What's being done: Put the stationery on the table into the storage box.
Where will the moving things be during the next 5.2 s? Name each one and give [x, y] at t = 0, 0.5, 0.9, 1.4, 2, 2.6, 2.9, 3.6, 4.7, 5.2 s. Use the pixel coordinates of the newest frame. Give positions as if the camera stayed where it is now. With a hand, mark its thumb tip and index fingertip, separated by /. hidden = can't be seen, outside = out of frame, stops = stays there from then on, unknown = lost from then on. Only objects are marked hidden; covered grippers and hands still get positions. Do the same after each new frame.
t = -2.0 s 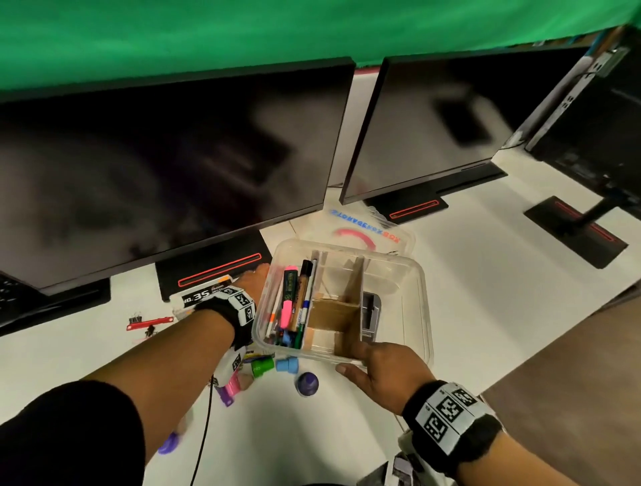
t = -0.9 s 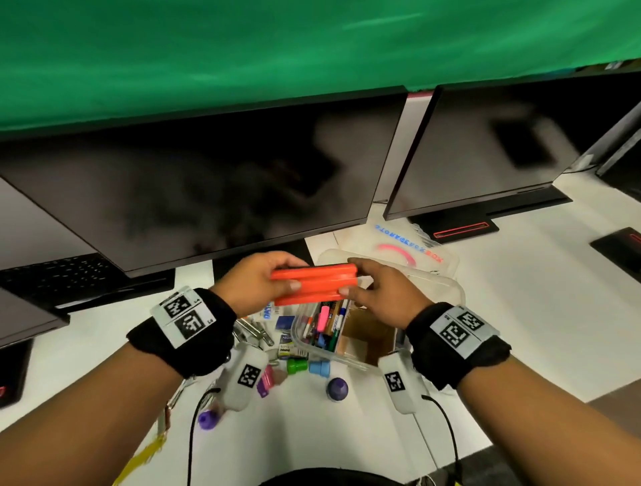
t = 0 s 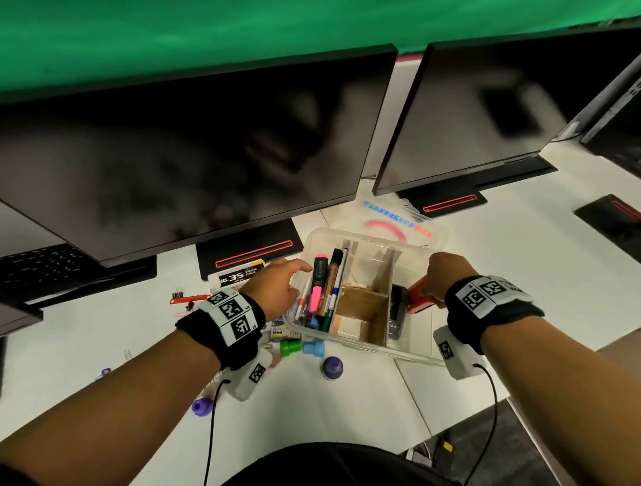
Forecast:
clear plastic storage box: [367, 297] [364, 299] [368, 300] [351, 301] [356, 302] [357, 299] [357, 299] [351, 295] [352, 290] [355, 290]
orange-red rectangular case: [420, 295] [417, 290] [422, 290] [404, 285] [399, 284] stops
black and white No. 35 staple box: [238, 275] [257, 263] [256, 268] [243, 248] [380, 280] [404, 321] [402, 318] [401, 308] stops
left hand: [293, 288]/[310, 265] [267, 270]/[265, 250] [249, 285]/[254, 257] [242, 261]/[239, 236] [333, 289]/[329, 235] [285, 299]/[280, 256] [284, 298]/[279, 254] [226, 320]/[245, 308] [264, 313]/[269, 286] [231, 316]/[237, 294]
right hand: [421, 300]/[435, 285] [417, 271]/[428, 265] [432, 280]/[438, 256] [409, 280]/[417, 256] [391, 261]/[399, 261] [400, 301]/[404, 300] [399, 296]/[397, 288] [317, 358]/[306, 348] [314, 345]/[307, 332] [312, 345]/[304, 332]

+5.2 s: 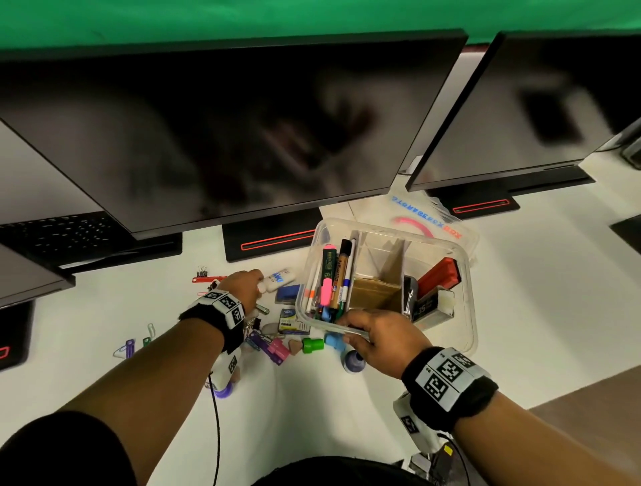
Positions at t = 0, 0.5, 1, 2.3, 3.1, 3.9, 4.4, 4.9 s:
white glue bottle with orange cap: [275, 281] [288, 267] [362, 305] hidden hidden hidden hidden [450, 334]
small bottle with dark purple cap: [354, 361] [354, 361] [354, 361] [354, 361] [398, 307] hidden hidden hidden
left hand: [255, 299]/[261, 278] [283, 243]/[291, 238] [364, 274]/[369, 266] [325, 317]/[329, 316] [324, 317]/[324, 267] [319, 310]/[319, 270] [280, 318]/[284, 301] [296, 294]/[288, 294]
right hand: [341, 336]/[333, 323] [335, 309]/[333, 296] [347, 291]/[349, 284] [380, 310]/[375, 314] [414, 310]/[405, 304] [405, 309]/[414, 282] [384, 343]/[392, 345] [383, 342]/[390, 344]

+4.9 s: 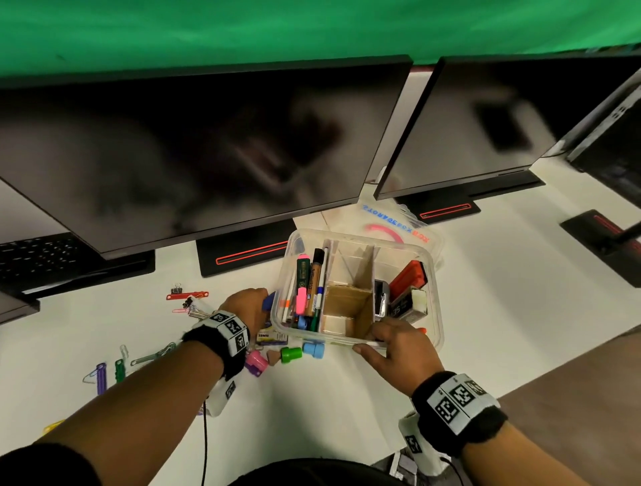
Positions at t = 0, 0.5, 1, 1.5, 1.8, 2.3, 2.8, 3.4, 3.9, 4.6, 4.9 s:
small blue stapler: [268, 302] [299, 272] [373, 262] [386, 270] [378, 284] [378, 281] [381, 297] stops
small blue and white staple box: [271, 337] [271, 337] [271, 337] [271, 337] [271, 337] [271, 337] [273, 335] [253, 279] [372, 238] [379, 261] [378, 258]
left hand: [273, 305]/[265, 305] [292, 276]/[304, 254] [304, 291]/[309, 255] [288, 297]/[285, 262] [287, 297]/[283, 262] [285, 293]/[282, 266] [269, 339]/[267, 318] [251, 295]/[247, 268] [284, 316]/[279, 266] [284, 319]/[281, 272] [284, 318]/[280, 272]
right hand: [356, 345]/[364, 346] [343, 294]/[343, 270] [374, 272]/[375, 263] [389, 280]/[392, 285] [375, 290]/[377, 286] [375, 285]/[383, 281] [389, 283]/[397, 290] [327, 267]/[329, 272] [375, 239]/[380, 232] [386, 261]/[387, 253] [382, 257]/[384, 250]

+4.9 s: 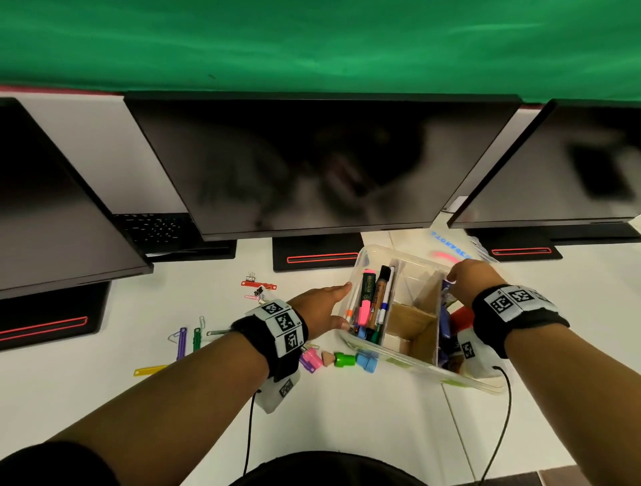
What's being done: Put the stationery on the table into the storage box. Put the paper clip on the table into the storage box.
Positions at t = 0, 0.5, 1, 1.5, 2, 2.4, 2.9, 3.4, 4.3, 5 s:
small green stamp: [345, 360] [345, 360] [327, 367] [308, 376] [288, 384] [291, 389] [304, 389] [410, 324] [410, 348] [410, 348]
small light blue stamp: [367, 362] [367, 362] [367, 362] [348, 362] [310, 367] [320, 368] [366, 353] [417, 336] [402, 338] [402, 338]
small purple stamp: [258, 386] [258, 386] [258, 386] [258, 386] [259, 386] [271, 385] [266, 382] [328, 319] [372, 338] [372, 338]
small pink stamp: [312, 359] [312, 359] [312, 359] [308, 356] [292, 357] [292, 357] [292, 357] hidden hidden hidden
yellow paper fastener: [150, 370] [153, 369] [156, 369] [177, 380] stops
left hand: [350, 323]/[351, 280] [227, 337]/[238, 318] [134, 389]/[138, 349] [169, 384]/[182, 353] [250, 393]/[263, 362] [269, 392]/[284, 368] [268, 386]/[276, 371] [340, 326]/[346, 309] [395, 321]/[399, 314] [306, 381]/[308, 356]
right hand: [452, 285]/[454, 278] [313, 339]/[308, 332] [340, 380]/[327, 348] [326, 389]/[315, 354] [296, 392]/[303, 349] [318, 371]/[311, 362] [296, 401]/[289, 373] [400, 338]/[401, 314] [426, 378]/[421, 368] [420, 370]/[417, 363]

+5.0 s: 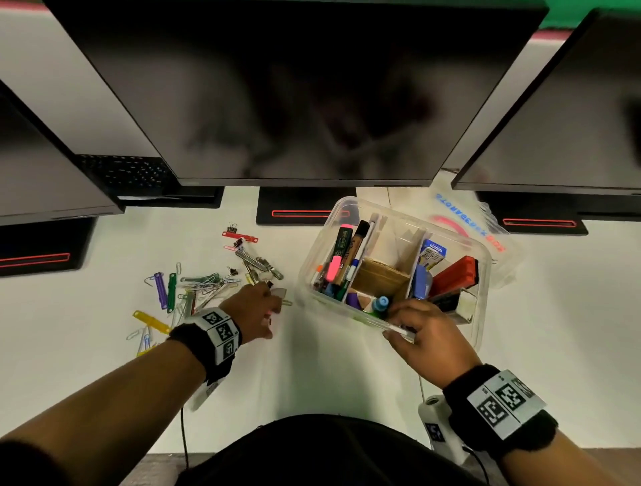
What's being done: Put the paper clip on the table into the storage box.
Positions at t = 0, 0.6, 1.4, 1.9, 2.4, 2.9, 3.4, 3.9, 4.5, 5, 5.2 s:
clear plastic storage box: [395, 271] [400, 268] [392, 268] [392, 269] [391, 268] [391, 269] [392, 270] [378, 273] stops
small pink stamp: hidden [348, 274] [363, 306] [363, 306] [363, 306] [363, 306] [363, 306] [363, 306] hidden hidden hidden
small pinkish-brown eraser: hidden [361, 279] [365, 298] [365, 298] [365, 298] [365, 298] hidden hidden hidden hidden hidden
small whitish eraser: [278, 294] [278, 294] [278, 294] [278, 294] [277, 272] [276, 247] [378, 282] [360, 309] hidden hidden hidden
left hand: [273, 335]/[279, 311] [366, 290]/[370, 266] [269, 283]/[280, 273] [283, 290]/[271, 279] [282, 294]/[286, 289] [287, 250]/[289, 242] [378, 282]/[386, 273] [256, 259]/[270, 258] [162, 306]/[179, 297] [201, 303]/[193, 291] [198, 304]/[197, 286]
right hand: [386, 335]/[384, 329] [386, 331]/[383, 324] [386, 332]/[384, 327] [386, 332]/[385, 328] [385, 332]/[387, 328] [384, 329]/[384, 325] [385, 330]/[386, 326] [372, 334]/[371, 333] [283, 289]/[284, 293] [252, 317]/[266, 314] [259, 317]/[262, 316]

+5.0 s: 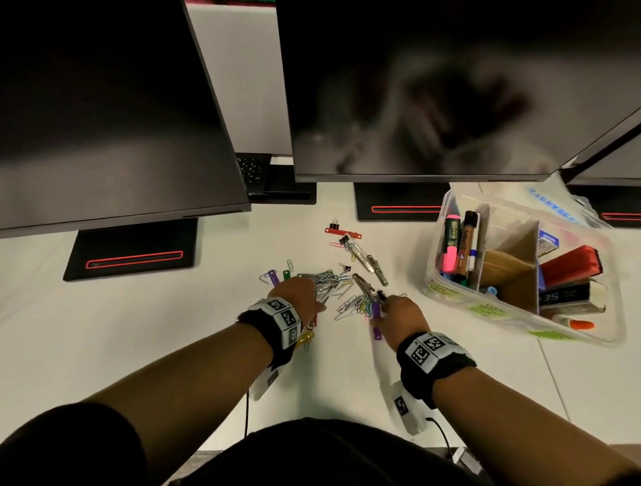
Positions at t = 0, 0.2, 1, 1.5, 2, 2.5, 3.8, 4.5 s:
purple paper fastener: [377, 322] [366, 319] [375, 253] [382, 266] [371, 269] [365, 270] [468, 207] hidden
purple paper fastener: [273, 278] [273, 278] [275, 275] [277, 296] [278, 286] [278, 276] hidden hidden
green paper fastener: [286, 275] [286, 275] [286, 275] [286, 275] [286, 275] [288, 280] [354, 229] [485, 235]
silver metal fastener strip: [359, 255] [359, 255] [359, 256] [369, 260] [357, 251] [358, 252] [456, 200] hidden
silver metal fastener strip: [306, 307] [305, 306] [299, 304] [271, 277] [271, 279] hidden hidden [470, 237]
left hand: [326, 301]/[309, 289] [320, 301]/[311, 283] [293, 305]/[294, 294] [270, 274]/[283, 272] [284, 277]/[283, 282] [289, 288]/[270, 278] [354, 237]/[348, 241] [480, 239]/[469, 230]
right hand: [373, 314]/[383, 311] [381, 314]/[378, 313] [369, 265]/[379, 260] [378, 274]/[377, 265] [365, 272]/[371, 281] [361, 282]/[368, 282] [461, 214]/[455, 216] [510, 241]/[514, 233]

